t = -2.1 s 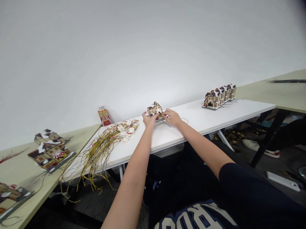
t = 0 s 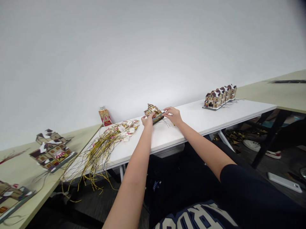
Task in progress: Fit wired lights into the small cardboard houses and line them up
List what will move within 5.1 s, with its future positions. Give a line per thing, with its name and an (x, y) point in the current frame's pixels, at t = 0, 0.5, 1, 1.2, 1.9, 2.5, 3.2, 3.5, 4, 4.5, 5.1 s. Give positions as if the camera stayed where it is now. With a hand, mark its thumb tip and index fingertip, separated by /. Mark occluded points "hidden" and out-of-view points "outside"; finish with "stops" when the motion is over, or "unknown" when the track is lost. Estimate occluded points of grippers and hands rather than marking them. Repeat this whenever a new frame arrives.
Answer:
right hand: (163, 114)/(165, 115) (173, 102)/(176, 106) (165, 116)/(168, 115) (164, 119)/(168, 118) (164, 114)/(168, 114) (163, 116)/(167, 117) (164, 116)/(167, 118) (165, 115)/(166, 118) stops

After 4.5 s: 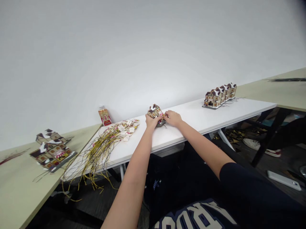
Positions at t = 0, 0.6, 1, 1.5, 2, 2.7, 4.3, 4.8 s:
wired light with striped awning: (161, 115) (162, 116) (162, 115) (162, 113) (162, 111) (161, 111) (152, 111) (151, 111)
right hand: (164, 116)/(165, 117) (164, 114)/(164, 116) (164, 115)/(165, 115) (164, 113)/(165, 114) (163, 113)/(163, 116) (162, 113)/(162, 115) (211, 99)/(219, 97) (207, 99)/(215, 97)

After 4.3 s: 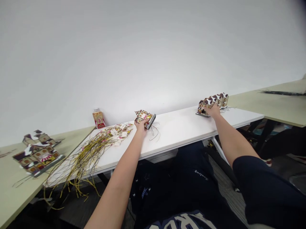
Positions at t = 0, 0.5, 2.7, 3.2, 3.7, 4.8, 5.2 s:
small cardboard house: (145, 119) (146, 118) outside stops
small cardboard house: (205, 108) (200, 109) (167, 120) (167, 120) (167, 120) (166, 120) (158, 123)
wired light with striped awning: hidden hidden hidden (111, 124) (162, 115) (178, 124) (184, 126)
right hand: (204, 107)/(212, 106) (200, 107)/(208, 106) (95, 140)/(96, 141) (104, 110)/(106, 110) (137, 84)/(140, 84) (160, 111)/(167, 112) (165, 107)/(162, 109)

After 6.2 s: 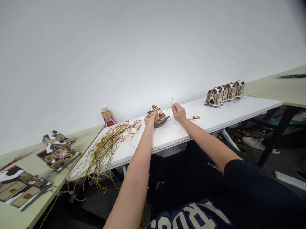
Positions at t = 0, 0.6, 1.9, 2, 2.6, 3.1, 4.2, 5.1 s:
wired light with striped awning: (195, 118) (195, 118) (195, 118) (195, 117) (193, 118) (193, 118) (191, 118) (189, 119)
right hand: (173, 107)/(171, 109) (165, 113)/(164, 114) (170, 109)/(166, 109) (168, 111)/(165, 111) (164, 116)/(162, 116) (165, 118)/(162, 117) (165, 118)/(160, 117) (165, 121)/(158, 116)

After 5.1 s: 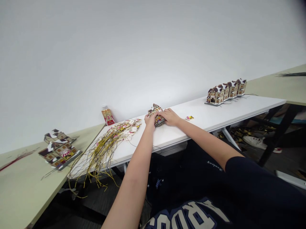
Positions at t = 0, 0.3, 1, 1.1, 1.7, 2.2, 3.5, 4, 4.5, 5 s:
wired light with striped awning: (189, 118) (189, 117) (189, 117) (189, 117) (188, 117) (186, 118) (167, 116) (169, 116) (168, 115) (168, 114)
right hand: (165, 119)/(158, 114) (164, 119)/(159, 115) (162, 118)/(160, 118) (162, 118)/(160, 118) (162, 118)/(162, 118) (163, 116)/(163, 116) (169, 105)/(173, 108) (166, 110)/(170, 113) (167, 112)/(171, 114) (168, 116)/(171, 114)

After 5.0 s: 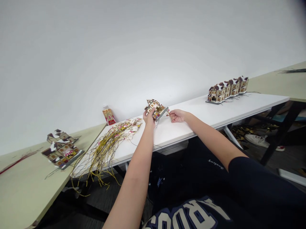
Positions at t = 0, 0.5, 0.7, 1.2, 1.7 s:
left hand: (154, 107)/(149, 109) (152, 108)/(144, 111) (153, 109)/(144, 111) (159, 110)/(149, 109) (161, 110)/(150, 109)
right hand: (168, 115)/(172, 113) (169, 109)/(171, 110) (167, 109)/(170, 110) (164, 109)/(169, 111) (164, 113)/(172, 113)

